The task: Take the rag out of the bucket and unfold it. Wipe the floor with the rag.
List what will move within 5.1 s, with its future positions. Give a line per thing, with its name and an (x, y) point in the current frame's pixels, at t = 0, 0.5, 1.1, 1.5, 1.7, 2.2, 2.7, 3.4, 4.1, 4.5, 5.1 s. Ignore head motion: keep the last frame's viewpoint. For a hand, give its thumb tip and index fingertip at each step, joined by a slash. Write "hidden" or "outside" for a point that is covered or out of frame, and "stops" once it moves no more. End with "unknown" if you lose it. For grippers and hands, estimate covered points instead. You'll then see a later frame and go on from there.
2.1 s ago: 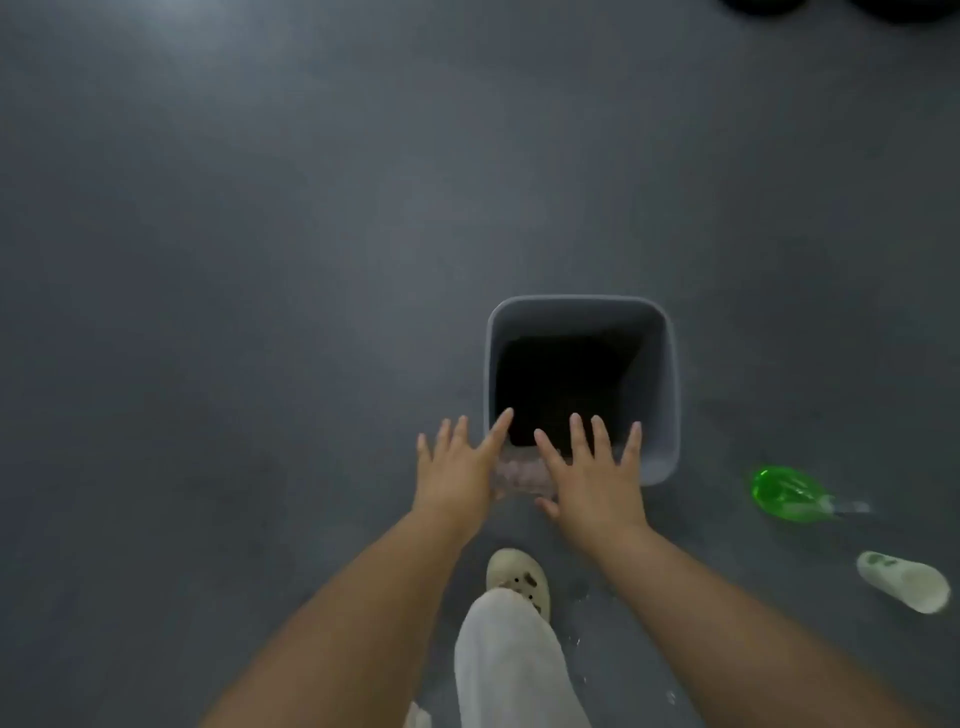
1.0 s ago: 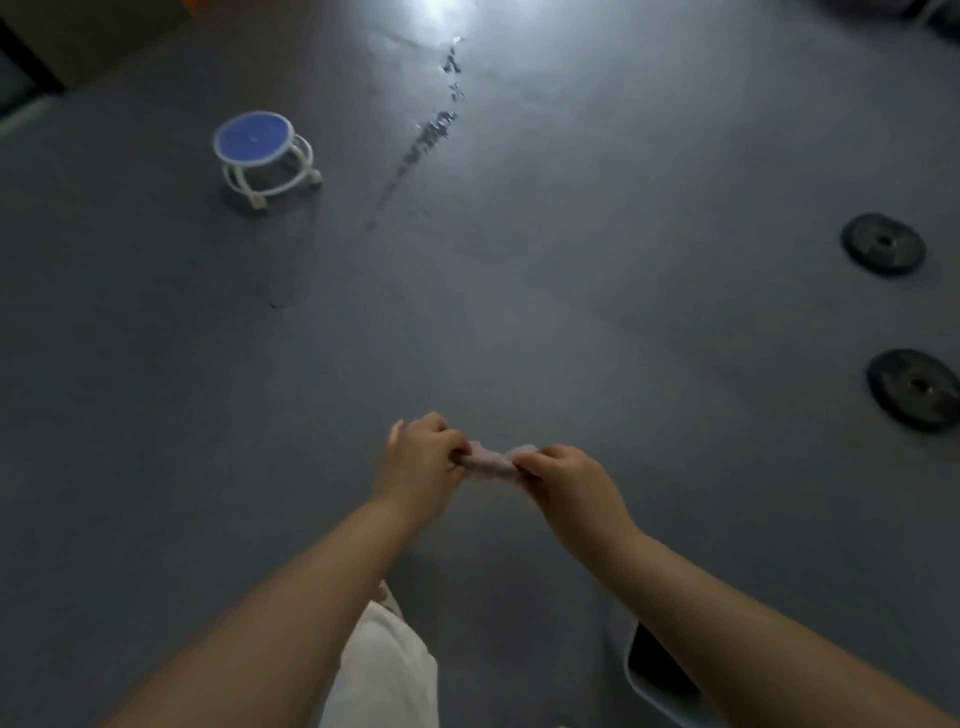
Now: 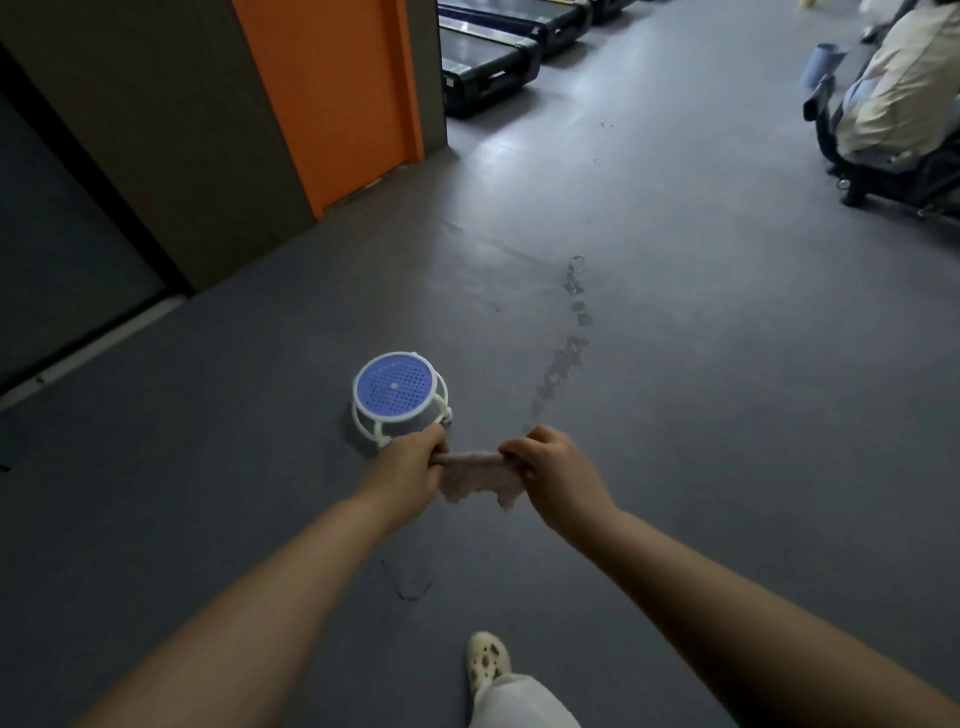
pinkish-brown rag: (480, 474) (430, 273) (479, 204) (512, 188) (514, 197) (510, 264) (509, 281) (502, 263) (544, 267) (554, 277) (566, 272)
left hand: (434, 464)/(441, 461) (404, 259)/(405, 258) (462, 190)/(466, 192) (496, 179)/(498, 175) (500, 190)/(501, 185) (501, 255)/(504, 253) (504, 271)/(505, 271) (494, 249)/(496, 249) (528, 281)/(538, 262) (523, 294)/(532, 275) (518, 298)/(531, 280)
right hand: (517, 457)/(501, 441) (460, 268)/(459, 268) (498, 207)/(503, 206) (528, 190)/(533, 191) (530, 197)/(533, 199) (524, 265)/(525, 266) (524, 286)/(521, 283) (519, 261)/(520, 257) (563, 267)/(572, 265) (540, 276)/(549, 271) (555, 268)/(567, 265)

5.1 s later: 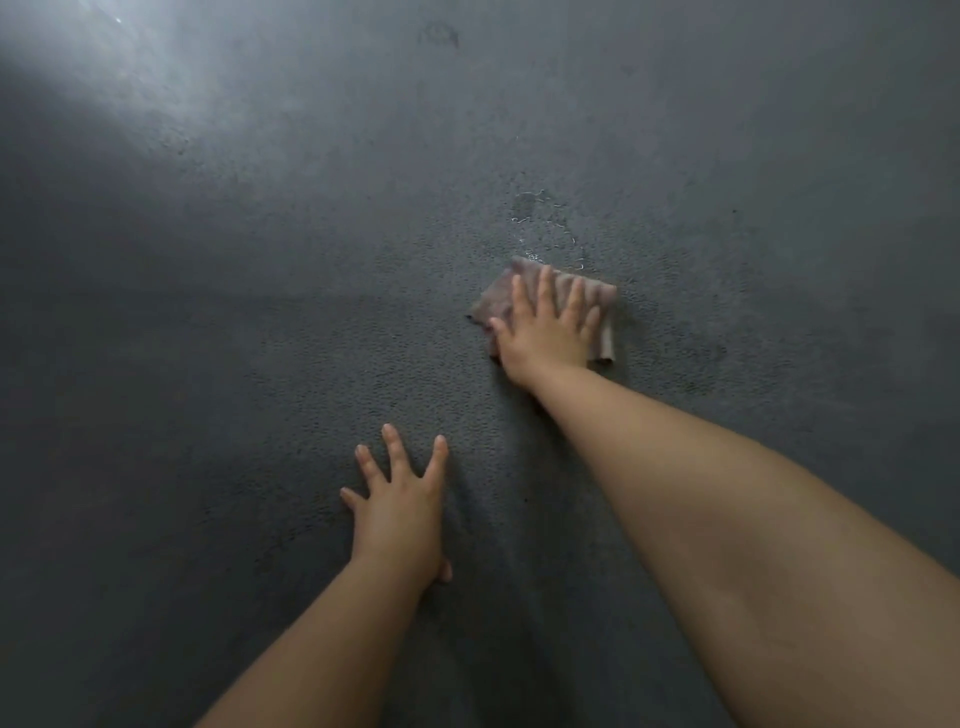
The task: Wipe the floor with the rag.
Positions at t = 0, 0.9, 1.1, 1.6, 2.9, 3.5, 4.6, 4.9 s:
pinkish-brown rag: (546, 308) (497, 288) (556, 250) (415, 258) (790, 360) (672, 261) (845, 356) (866, 401)
left hand: (449, 566)/(437, 425) (441, 470)/(416, 374) (423, 456)/(389, 343) (418, 457)/(388, 346) (584, 505)/(572, 377) stops
right hand: (494, 311)/(520, 269) (459, 300)/(460, 256) (513, 249)/(528, 212) (378, 274)/(369, 240) (748, 348)/(769, 322) (639, 258)/(640, 226) (815, 356)/(819, 324) (831, 401)/(854, 367)

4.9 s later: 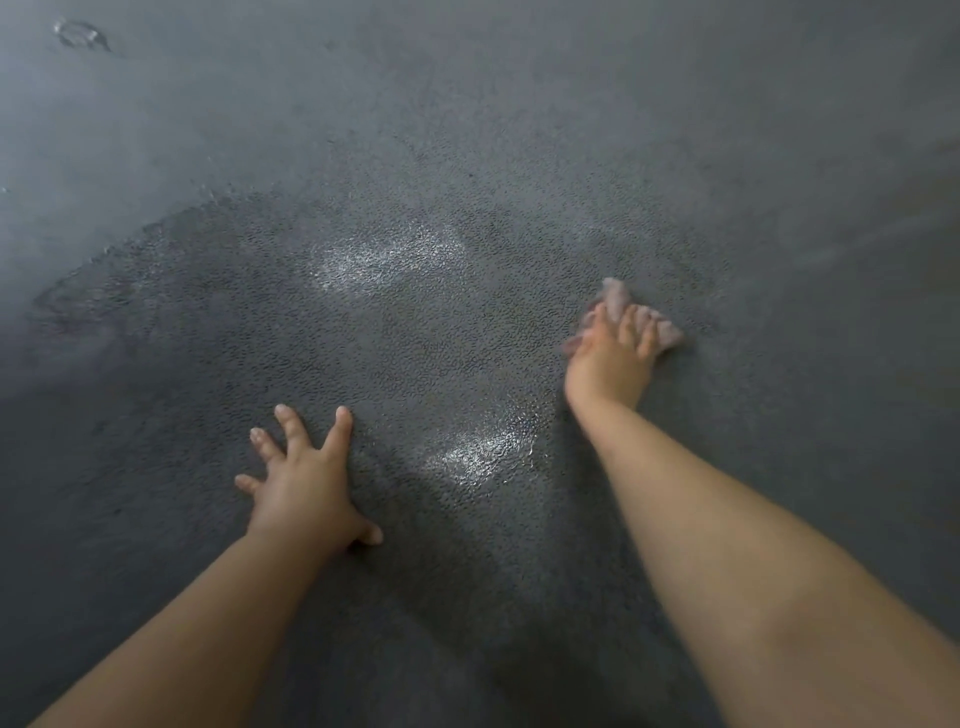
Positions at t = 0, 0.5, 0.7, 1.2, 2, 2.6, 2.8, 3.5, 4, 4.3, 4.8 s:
pinkish-brown rag: (621, 324) (560, 427) (644, 428) (219, 594) (90, 559) (92, 429) outside outside (39, 435) outside outside
left hand: (386, 528)/(339, 396) (380, 538)/(338, 421) (343, 579)/(303, 454) (139, 685)/(107, 590) outside (153, 443)/(123, 379) outside outside (121, 424)/(78, 372) outside (60, 582)/outside
right hand: (594, 334)/(606, 295) (535, 453)/(527, 407) (605, 431)/(625, 398) (168, 686)/(179, 635) (154, 461)/(167, 448) (221, 443)/(240, 383) (226, 448)/(236, 386) (210, 454)/(249, 388) (220, 453)/(250, 391) (234, 447)/(248, 388) (218, 460)/(235, 398)

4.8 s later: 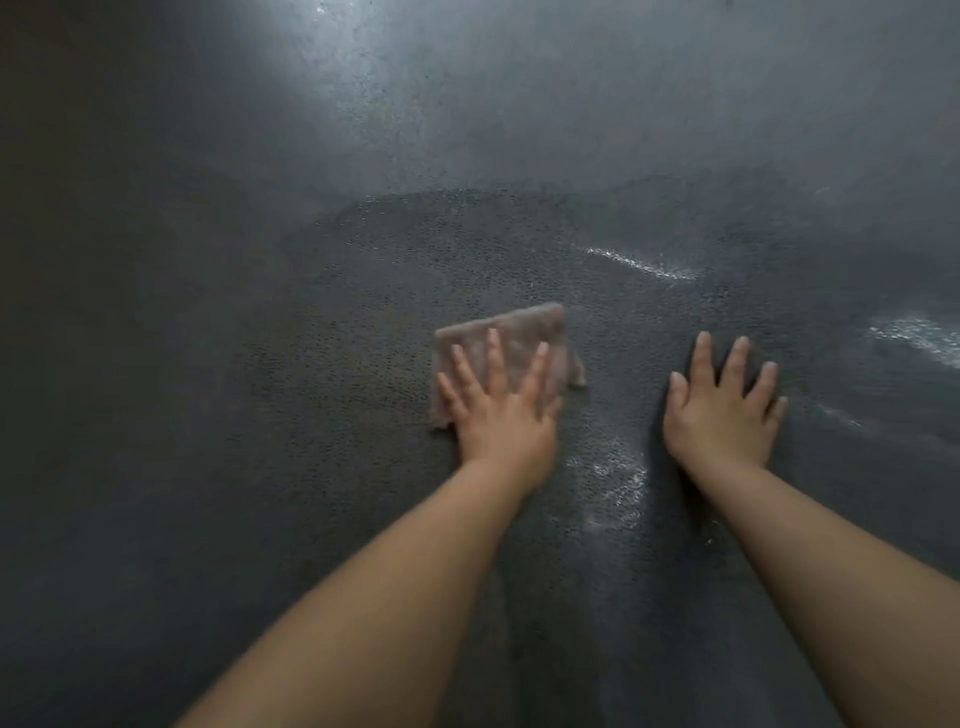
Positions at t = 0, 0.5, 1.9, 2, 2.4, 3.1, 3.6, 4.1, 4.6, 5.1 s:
pinkish-brown rag: (504, 363) (266, 376) (668, 555) (722, 602) (727, 563) (715, 380) (839, 503) outside (877, 598) outside
left hand: (555, 388)/(537, 331) (298, 395)/(259, 358) (733, 626)/(716, 539) (792, 685)/(780, 594) (617, 534)/(618, 430) (609, 587)/(614, 423) (611, 588)/(614, 425) (614, 594)/(619, 425) (761, 590)/(827, 492) (862, 705)/(938, 568)
right hand: (678, 374)/(707, 336) (585, 454)/(608, 404) (792, 599)/(788, 546) (834, 630)/(833, 575) (657, 573)/(657, 508) (646, 389)/(647, 334) (776, 456)/(821, 417) outside (814, 630)/(798, 572) outside

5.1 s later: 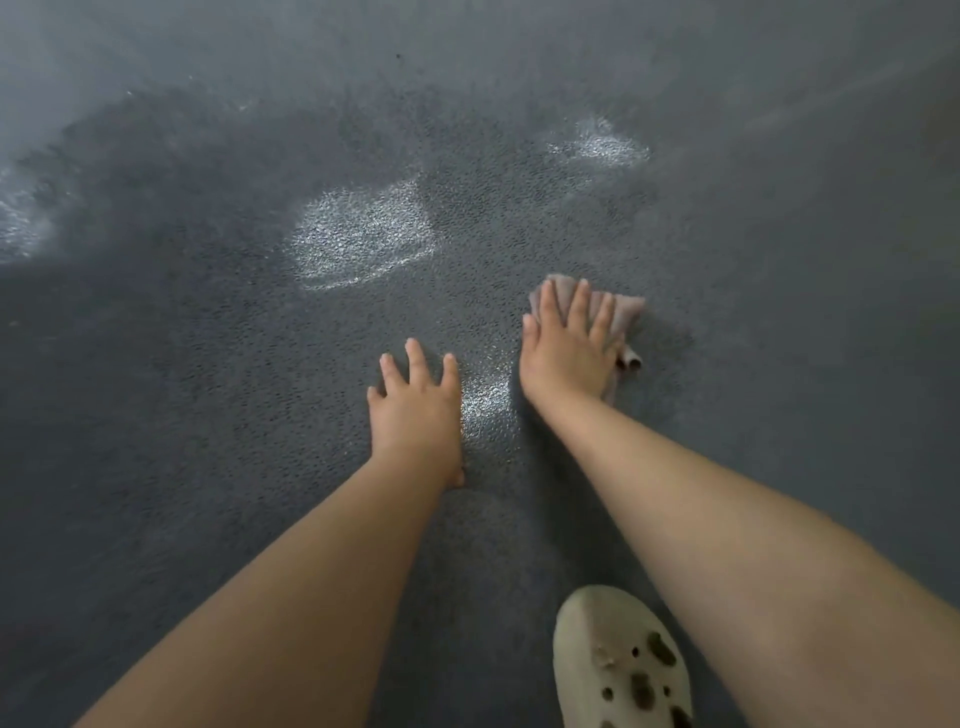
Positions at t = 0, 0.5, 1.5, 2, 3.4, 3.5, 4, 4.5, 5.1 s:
pinkish-brown rag: (585, 326) (554, 233) (568, 165) (552, 138) (478, 420) (487, 417) (690, 427) (370, 534) (360, 662)
left hand: (460, 475)/(444, 343) (462, 475)/(446, 344) (443, 397)/(431, 286) (442, 393)/(431, 285) (468, 585)/(452, 442) (468, 585)/(453, 442) (466, 586)/(452, 441) (346, 602)/(317, 505) (331, 658)/(304, 659)
right hand: (532, 313)/(553, 276) (513, 249)/(504, 209) (548, 171)/(559, 145) (547, 157)/(537, 106) (473, 454)/(439, 407) (503, 450)/(459, 418) (654, 462)/(675, 399) (350, 590)/(316, 541) (374, 604)/(362, 598)

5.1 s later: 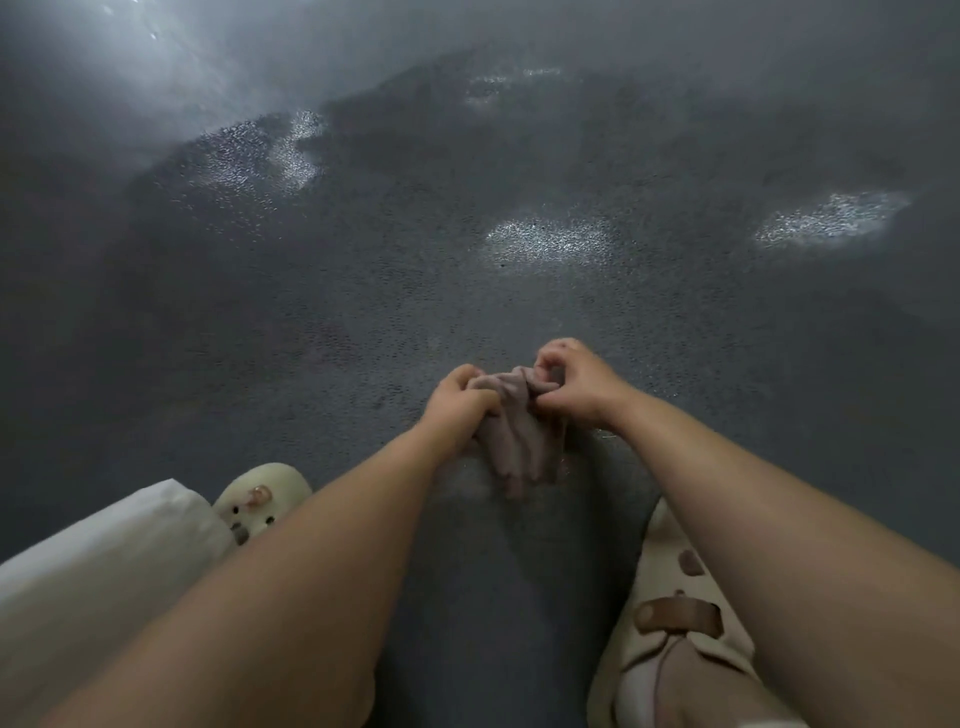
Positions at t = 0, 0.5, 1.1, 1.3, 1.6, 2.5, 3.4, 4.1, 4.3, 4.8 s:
pinkish-brown rag: (518, 423) (563, 385) (700, 337) (626, 298) (510, 331) (379, 395) (346, 413) (229, 381) (227, 387) (190, 459)
left hand: (504, 407)/(493, 391) (508, 402)/(488, 338) (473, 410)/(457, 305) (472, 410)/(458, 305) (467, 411)/(428, 308) (346, 451)/(319, 355) (281, 472)/(221, 379) (192, 412)/(170, 388) (211, 411)/(206, 418) (205, 472)/(139, 438)
right hand: (535, 400)/(534, 385) (585, 372)/(604, 336) (670, 317)/(706, 297) (589, 282)/(616, 253) (471, 351)/(475, 326) (343, 435)/(344, 403) (338, 445)/(345, 411) (208, 422)/(198, 378) (231, 406)/(217, 368) (253, 397)/(245, 366)

